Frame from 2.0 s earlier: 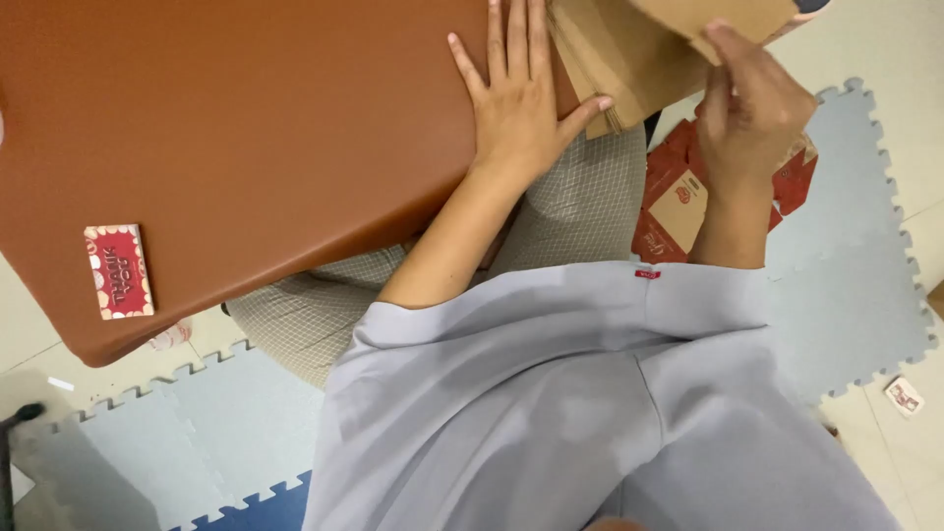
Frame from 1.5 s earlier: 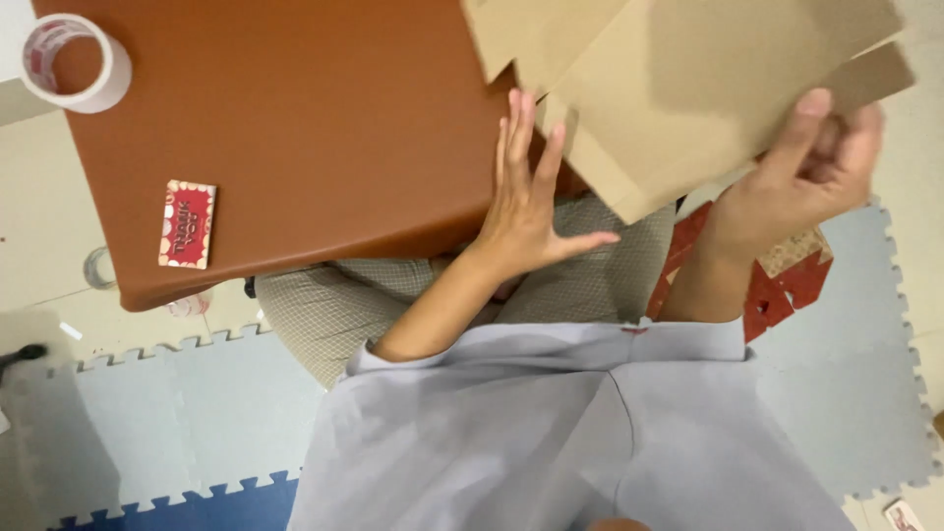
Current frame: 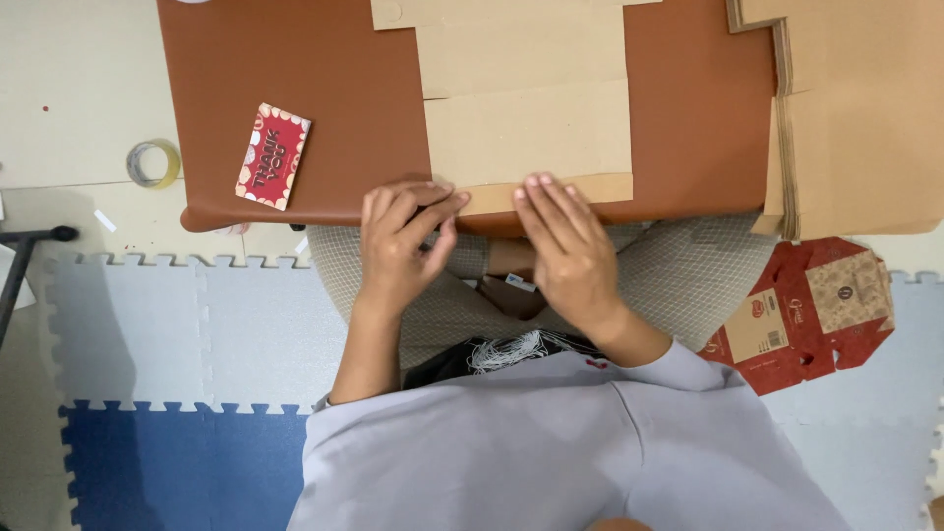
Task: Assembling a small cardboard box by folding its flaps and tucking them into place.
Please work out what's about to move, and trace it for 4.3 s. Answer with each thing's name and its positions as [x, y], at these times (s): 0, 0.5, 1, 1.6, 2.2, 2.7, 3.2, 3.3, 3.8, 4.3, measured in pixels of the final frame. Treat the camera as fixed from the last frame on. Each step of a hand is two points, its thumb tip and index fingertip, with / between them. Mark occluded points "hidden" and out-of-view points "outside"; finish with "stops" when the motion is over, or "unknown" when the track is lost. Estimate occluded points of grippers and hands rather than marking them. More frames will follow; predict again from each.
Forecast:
brown cardboard box blank: [522, 86] [525, 88] [524, 96] [524, 82] [519, 85] [544, 95] [532, 61] stops
left hand: [452, 212]/[465, 202] [470, 221]/[459, 198] [437, 218]/[442, 193] [481, 227]/[470, 182] [462, 218]/[469, 188] [465, 236]/[465, 235] [463, 112]/[440, 130] [465, 115]/[428, 107] [441, 120]/[445, 113] [433, 120]/[441, 111]
right hand: [545, 225]/[514, 198] [557, 226]/[539, 191] [469, 240]/[464, 205] [600, 213]/[606, 171] [571, 219]/[588, 180] [617, 231]/[625, 225] [595, 112]/[635, 138] [593, 110]/[650, 75] [477, 167]/[483, 99] [545, 169]/[562, 101]

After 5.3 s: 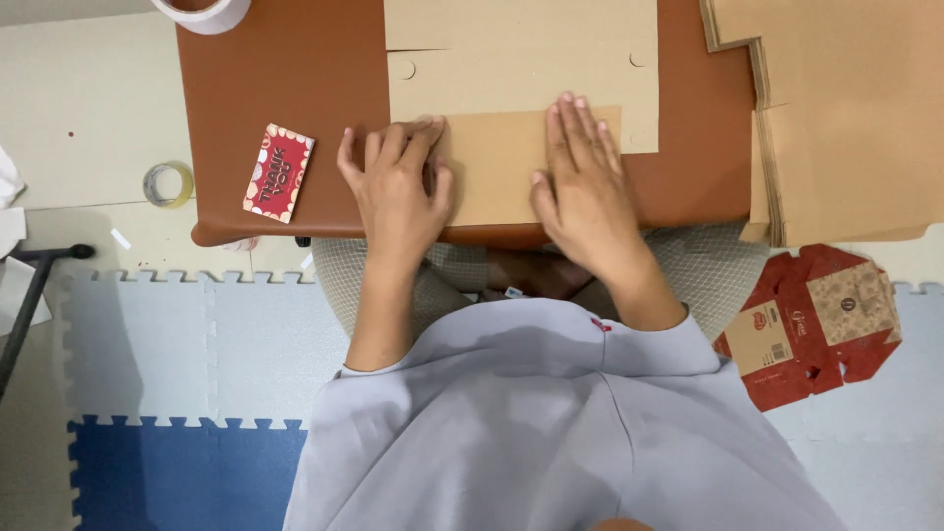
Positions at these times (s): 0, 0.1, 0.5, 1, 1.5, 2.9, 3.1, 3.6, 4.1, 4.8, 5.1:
brown cardboard box blank: [522, 83] [522, 78] [539, 79] [543, 101] [554, 107] [523, 108] [518, 108] [513, 111] [517, 112] [514, 115] [525, 116]
left hand: [440, 161]/[441, 127] [495, 215]/[448, 127] [443, 191]/[444, 141] [406, 130]/[441, 78] [501, 122]/[467, 59] [542, 155]/[537, 91] [540, 157]/[533, 93] [536, 152]/[531, 89] [537, 154]/[534, 92] [538, 224]/[499, 121] [528, 209]/[531, 180]
right hand: [537, 174]/[549, 108] [565, 163]/[577, 102] [566, 157]/[576, 114] [507, 205]/[526, 164] [516, 208]/[529, 167] [540, 63]/outside [540, 79]/[554, 10] [549, 173]/[558, 109] [537, 75]/[552, 10] [599, 234]/[568, 182] [579, 228]/[568, 184]

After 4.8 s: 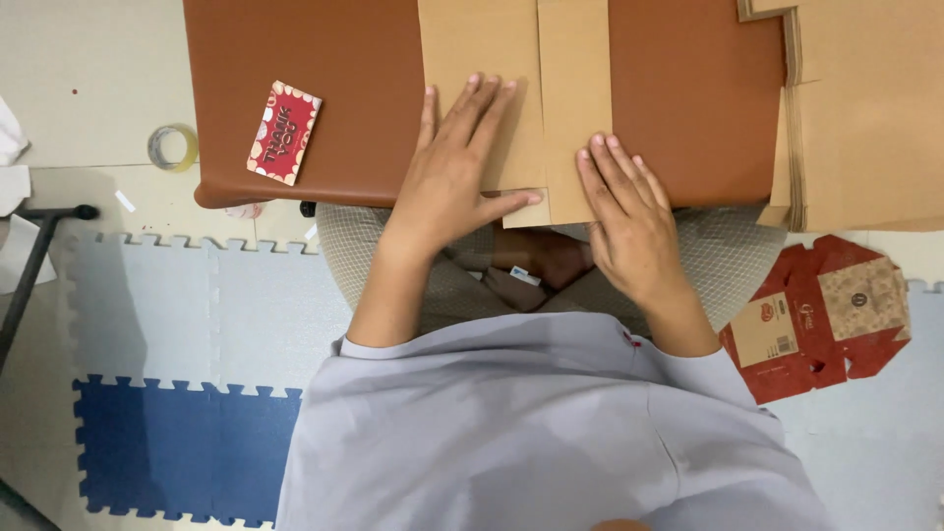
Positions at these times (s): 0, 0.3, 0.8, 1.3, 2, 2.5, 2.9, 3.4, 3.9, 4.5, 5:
brown cardboard box blank: [528, 81] [540, 83] [538, 78] [544, 74] [494, 81] [497, 77] [499, 76] [494, 84] [495, 80] [488, 83] [499, 78]
left hand: [546, 198]/[512, 86] [536, 181]/[542, 152] [400, 134]/[416, 83] [419, 160]/[429, 162] [431, 159]/[425, 119] [501, 121]/[479, 49] [502, 124]/[478, 55] [497, 124]/[477, 56] [490, 122]/[479, 58] [445, 133]/[425, 49] [436, 129]/[420, 47]
right hand: [608, 213]/[580, 155] [588, 205]/[580, 158] [631, 196]/[589, 159] [696, 182]/[683, 128] [504, 183]/[484, 147] [517, 124]/[524, 47] [505, 24]/outside [520, 106]/[528, 36] unknown

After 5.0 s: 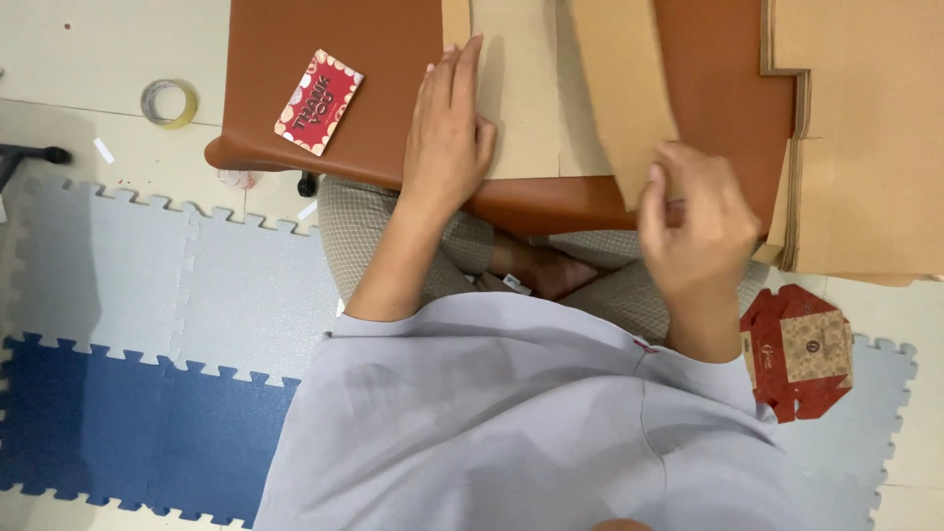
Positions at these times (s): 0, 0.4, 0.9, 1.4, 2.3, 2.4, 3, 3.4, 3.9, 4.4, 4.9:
brown cardboard box blank: [549, 81] [572, 83] [556, 85] [551, 84] [551, 93] [549, 93] [542, 93] [541, 94] [546, 86] stops
left hand: [470, 123]/[473, 41] [440, 110]/[438, 60] [400, 96]/[415, 73] [364, 84]/[383, 56] [630, 194]/[670, 129] [629, 191]/[669, 128] [622, 176]/[648, 129] [622, 176]/[651, 129] [557, 233]/[604, 139] [550, 131]/[557, 66] [546, 128]/[564, 111]
right hand: [662, 169]/[660, 151] [690, 182]/[726, 147] [595, 190]/[611, 155] [712, 190]/[686, 157] [714, 148]/[719, 163] [710, 144]/[716, 163] [662, 173]/[644, 153] [698, 177]/[682, 148] [700, 168]/[686, 140] [662, 141]/[666, 141] [592, 148]/[577, 149]

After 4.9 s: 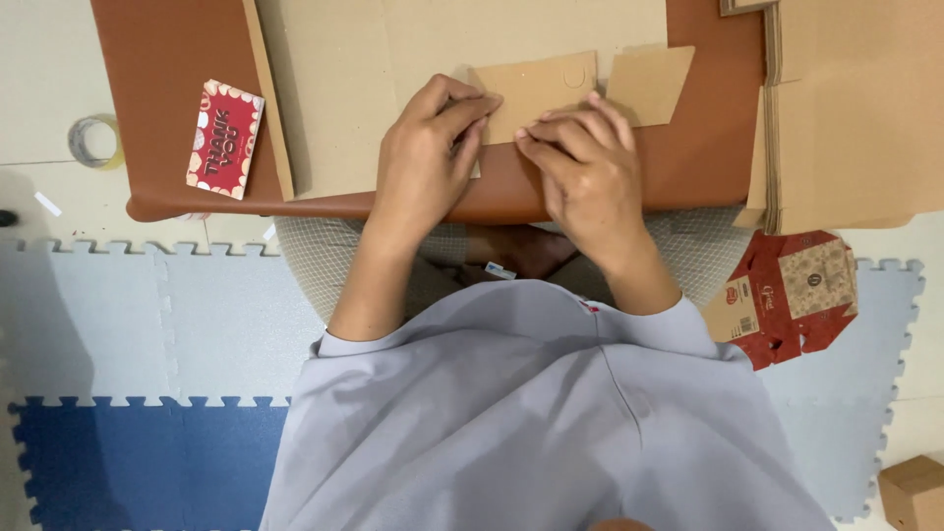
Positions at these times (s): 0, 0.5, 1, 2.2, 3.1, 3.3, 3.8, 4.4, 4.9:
brown cardboard box blank: [472, 66] [468, 57] [517, 61] [481, 54] [475, 64] [461, 69] [468, 70] [479, 59] [530, 72]
left hand: [480, 122]/[496, 100] [434, 174]/[433, 133] [468, 137]/[468, 116] [329, 141]/[314, 118] [249, 147]/[276, 121] [256, 177]/[274, 160] [297, 207]/[304, 189] [279, 129]/[286, 101] outside
right hand: [535, 138]/[518, 141] [462, 166]/[472, 138] [515, 127]/[533, 141] [422, 131]/[436, 125] [318, 179]/[327, 168] [313, 151]/[311, 145] [297, 150]/[321, 137] [693, 144]/[726, 84] [519, 236]/[538, 189]

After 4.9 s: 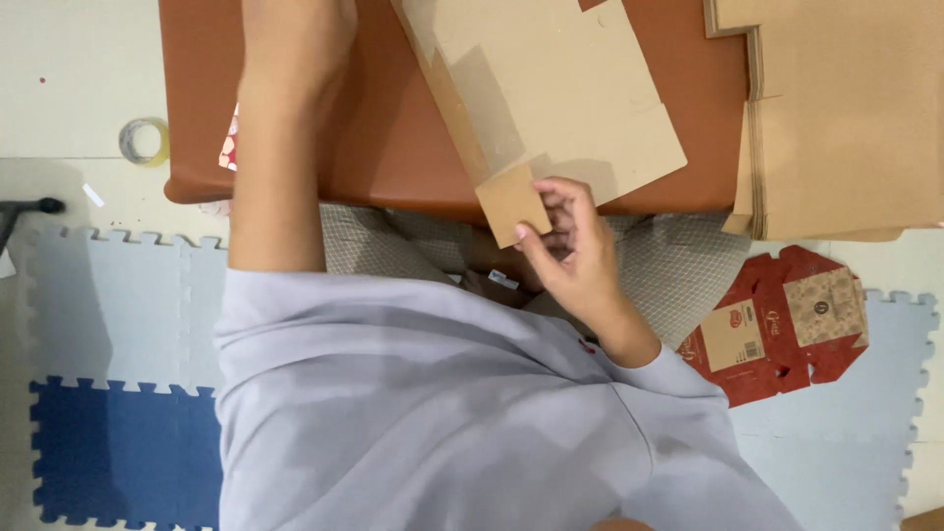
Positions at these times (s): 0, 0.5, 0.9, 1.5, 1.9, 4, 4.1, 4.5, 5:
brown cardboard box blank: [538, 81] [538, 98] [525, 91] [524, 86] [522, 76] [503, 66] stops
left hand: [330, 7]/[336, 8] [563, 172]/[516, 84] [542, 174]/[511, 85] [581, 156]/[553, 71] [585, 157]/[551, 61] [580, 161]/[547, 72] [579, 162]/[548, 74] [582, 166]/[553, 75] [578, 163]/[539, 79]
right hand: [524, 230]/[543, 186] [618, 179]/[684, 130] [581, 221]/[569, 192] [580, 151]/[662, 75] [588, 137]/[649, 66] unknown

